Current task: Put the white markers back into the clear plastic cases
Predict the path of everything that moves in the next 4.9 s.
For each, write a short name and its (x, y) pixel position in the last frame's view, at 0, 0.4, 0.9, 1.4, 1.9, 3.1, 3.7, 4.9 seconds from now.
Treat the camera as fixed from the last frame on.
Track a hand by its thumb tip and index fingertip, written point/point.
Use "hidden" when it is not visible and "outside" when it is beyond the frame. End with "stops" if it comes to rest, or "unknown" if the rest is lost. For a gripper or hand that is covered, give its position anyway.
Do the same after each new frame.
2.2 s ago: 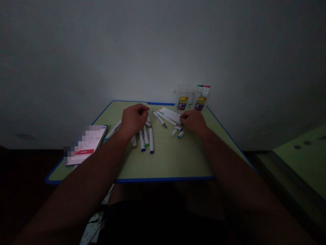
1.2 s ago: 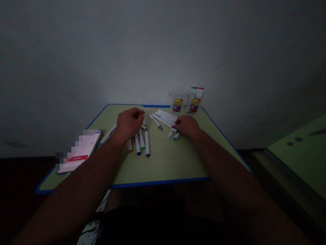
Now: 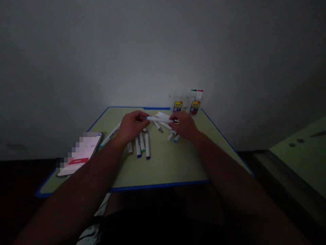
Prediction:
white marker with light blue ends: (160, 120) (161, 120) (162, 123) (161, 124) (160, 125) (147, 114) (150, 118) (153, 116)
white marker cap with light blue end: (177, 139) (177, 139) (177, 139) (177, 139) (177, 139) (177, 140) (168, 130) (172, 116)
left hand: (149, 121)/(149, 117) (152, 122)/(152, 118) (154, 122)/(154, 126) (154, 121)/(160, 122) (154, 120)/(160, 122) (148, 119)/(147, 118) (151, 120)/(150, 120) (151, 121)/(152, 119)
right hand: (170, 123)/(170, 121) (171, 123)/(171, 120) (168, 124)/(166, 119) (167, 125)/(166, 122) (167, 123)/(166, 122) (179, 143)/(175, 141) (168, 135)/(165, 130) (168, 119)/(171, 115)

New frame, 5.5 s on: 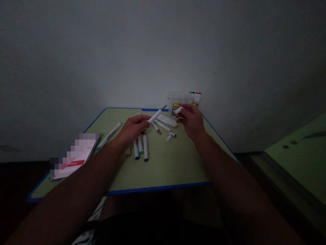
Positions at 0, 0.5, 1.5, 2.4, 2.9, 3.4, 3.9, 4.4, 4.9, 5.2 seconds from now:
white marker with light blue ends: (155, 116) (157, 117) (160, 121) (159, 120) (160, 120) (160, 121) (159, 120) (165, 117) (174, 106) (195, 96)
white marker cap with light blue end: (178, 110) (185, 110) (178, 113) (171, 117) (170, 117) (169, 120) (171, 117) (176, 112) (190, 103) (210, 98)
left hand: (150, 124)/(153, 119) (152, 124)/(153, 125) (154, 126)/(156, 124) (152, 124)/(154, 121) (152, 122)/(151, 124) (152, 124)/(150, 126) (154, 123)/(154, 119) (152, 122)/(153, 120) (152, 121)/(151, 113) (151, 121)/(152, 117)
right hand: (180, 108)/(182, 106) (186, 108)/(185, 106) (180, 108)/(181, 109) (172, 112)/(174, 115) (172, 116)/(172, 115) (170, 119)/(171, 118) (173, 114)/(174, 114) (177, 112)/(179, 109) (190, 102)/(193, 102) (212, 97)/(215, 98)

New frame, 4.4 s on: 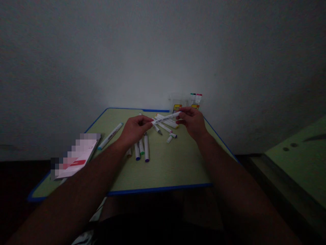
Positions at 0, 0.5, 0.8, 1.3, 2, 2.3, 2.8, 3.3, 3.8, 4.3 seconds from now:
white marker with light blue ends: (166, 118) (175, 107) (196, 98) (209, 90) (196, 99) (190, 104) (190, 105) (190, 105) hidden hidden
white marker cap with light blue end: (177, 114) (191, 105) (211, 100) (224, 87) (201, 90) (199, 91) (195, 92) (192, 94) stops
left hand: (153, 123)/(154, 121) (153, 122)/(152, 114) (152, 122)/(153, 118) (151, 122)/(153, 120) (152, 123)/(154, 121) (152, 123)/(155, 121) (152, 123)/(155, 122) (152, 124)/(155, 122) (149, 124)/(152, 122) (143, 122)/(144, 120)
right hand: (178, 113)/(180, 110) (191, 104)/(194, 104) (212, 99)/(215, 100) (229, 86)/(233, 86) (202, 90)/(203, 88) (194, 96)/(195, 95) (193, 96)/(195, 96) (199, 90)/(198, 91) (182, 112)/(184, 118) (177, 125)/(175, 123)

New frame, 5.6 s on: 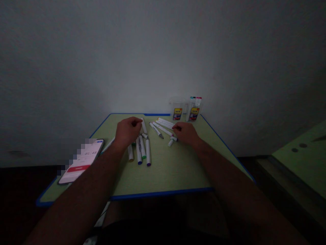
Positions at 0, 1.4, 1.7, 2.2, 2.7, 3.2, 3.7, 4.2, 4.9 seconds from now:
white marker with pink ends: (163, 129) (164, 121) (158, 121) (159, 121) (160, 122) (160, 122) (159, 122) (163, 126) (178, 120)
left hand: (140, 124)/(142, 122) (142, 124)/(143, 122) (145, 121)/(146, 122) (145, 122)/(143, 120) (144, 124)/(143, 119) (145, 124)/(143, 119) (145, 122)/(142, 118) (153, 126)/(150, 122) (155, 128)/(154, 121)
right hand: (175, 129)/(172, 130) (173, 125)/(172, 124) (172, 125)/(172, 123) (171, 124)/(178, 119) (171, 124)/(176, 120) (171, 124)/(176, 121) (174, 126)/(176, 125) (169, 129)/(168, 124) (171, 121)/(177, 118)

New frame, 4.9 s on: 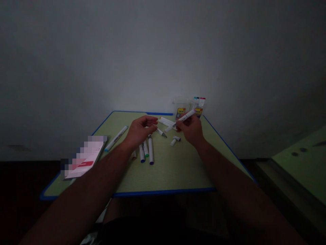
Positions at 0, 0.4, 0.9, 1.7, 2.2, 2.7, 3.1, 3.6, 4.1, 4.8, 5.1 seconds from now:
white marker with pink ends: (182, 120) (175, 121) (171, 120) (193, 104) (210, 94) (198, 103) (196, 107) (196, 108) (196, 108) (196, 108) hidden
left hand: (158, 127)/(157, 120) (159, 129)/(160, 127) (156, 128)/(157, 123) (152, 126)/(153, 123) (153, 126)/(153, 124) (154, 127)/(155, 126) (155, 127)/(156, 127) (155, 127)/(156, 128) (154, 127)/(156, 128) (154, 127)/(155, 128) (151, 126)/(152, 126)
right hand: (175, 121)/(181, 118) (176, 123)/(178, 118) (184, 115)/(184, 113) (209, 102)/(215, 101) (225, 87)/(228, 84) (202, 95)/(202, 93) (198, 100)/(200, 98) (199, 100)/(199, 99) (200, 99)/(200, 99) (207, 90)/(205, 91) (191, 104)/(191, 110)

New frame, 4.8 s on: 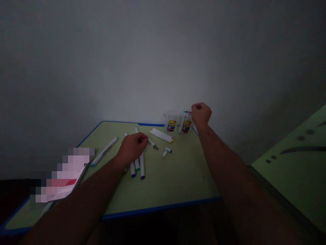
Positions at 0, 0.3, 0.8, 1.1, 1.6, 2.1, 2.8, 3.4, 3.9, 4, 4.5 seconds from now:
white marker with yellow ends: (161, 136) (161, 136) (161, 136) (161, 136) (162, 137) (161, 139) (152, 134) (154, 134) stops
left hand: (147, 139)/(148, 140) (143, 138)/(144, 138) (139, 136)/(140, 135) (139, 137)/(140, 136) (140, 137)/(141, 136) (140, 137)/(141, 136) (137, 133)/(136, 127) (139, 133)/(138, 129) stops
right hand: (195, 106)/(193, 107) (181, 118)/(181, 123) (170, 140)/(169, 138) (169, 143)/(168, 141) (170, 143)/(169, 140) (169, 143)/(170, 143) (166, 138)/(165, 137) (167, 136)/(167, 132) stops

